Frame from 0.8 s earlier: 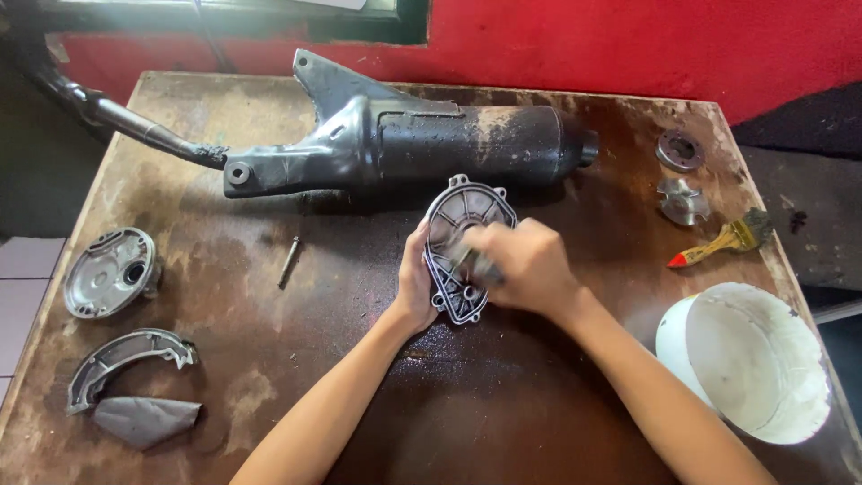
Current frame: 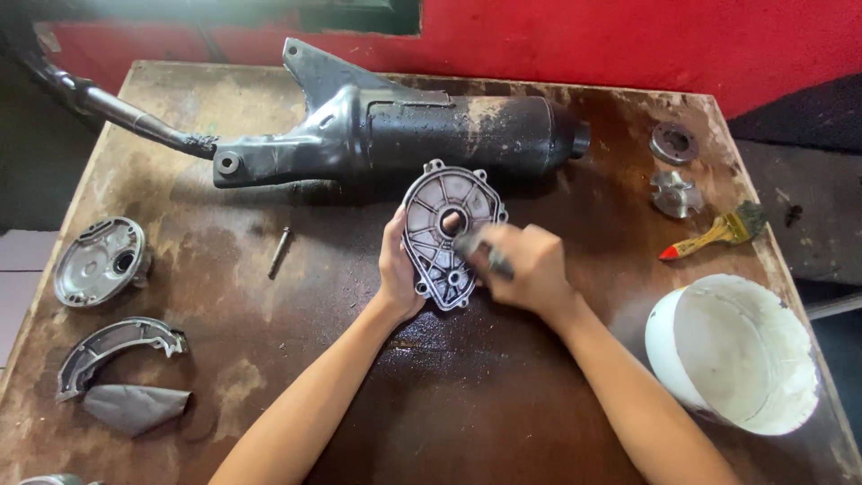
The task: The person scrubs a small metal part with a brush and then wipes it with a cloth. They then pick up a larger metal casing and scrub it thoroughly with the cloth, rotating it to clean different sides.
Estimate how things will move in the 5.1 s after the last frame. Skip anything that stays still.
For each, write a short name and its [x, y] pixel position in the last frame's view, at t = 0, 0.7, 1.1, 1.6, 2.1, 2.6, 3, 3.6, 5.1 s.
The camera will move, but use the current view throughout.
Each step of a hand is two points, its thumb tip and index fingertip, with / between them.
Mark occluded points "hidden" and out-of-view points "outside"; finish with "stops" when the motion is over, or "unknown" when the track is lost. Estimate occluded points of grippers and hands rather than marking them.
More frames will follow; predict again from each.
ribbed silver metal casing: [451, 232] [447, 231] [447, 233] [447, 233] [449, 234] [428, 221] [426, 217] [436, 224] [454, 239]
small dark dirty cloth: [485, 255] [480, 267] [495, 245] [487, 260] [466, 282] [466, 296] [486, 249] [462, 289] [513, 218]
left hand: [399, 212]/[435, 197] [394, 209]/[426, 194] [395, 212]/[433, 197] [394, 213]/[431, 200] [393, 215]/[424, 201] [377, 210]/[418, 183] [370, 209]/[418, 185] [381, 208]/[429, 188] [408, 210]/[469, 202]
right hand: [469, 253]/[478, 238] [469, 258]/[479, 244] [472, 252]/[481, 234] [465, 256]/[478, 239] [463, 269]/[464, 255] [456, 277]/[464, 265] [469, 266]/[470, 250] [462, 276]/[458, 257] [495, 226]/[501, 214]

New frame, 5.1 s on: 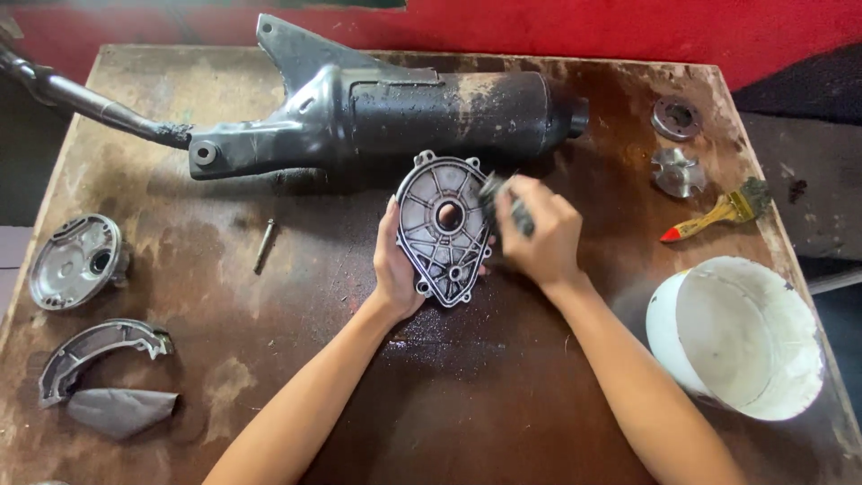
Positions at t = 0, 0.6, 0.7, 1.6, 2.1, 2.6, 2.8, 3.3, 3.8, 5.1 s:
small dark dirty cloth: [508, 203] [500, 210] [478, 254] [471, 268] [487, 232] [494, 215] [467, 268] [481, 243] [496, 210] [424, 242]
left hand: [395, 198]/[460, 188] [393, 195]/[458, 187] [391, 199]/[445, 186] [392, 204]/[435, 192] [388, 199]/[422, 184] [391, 196]/[433, 181] [393, 205]/[430, 192] [387, 199]/[420, 186] [395, 196]/[438, 182] [395, 197]/[445, 194]
right hand: [489, 211]/[495, 199] [484, 206]/[490, 197] [474, 233]/[477, 219] [470, 250]/[465, 235] [470, 227]/[475, 216] [474, 223]/[480, 215] [463, 252]/[467, 237] [469, 230]/[475, 218] [472, 221]/[477, 213] [435, 233]/[419, 203]

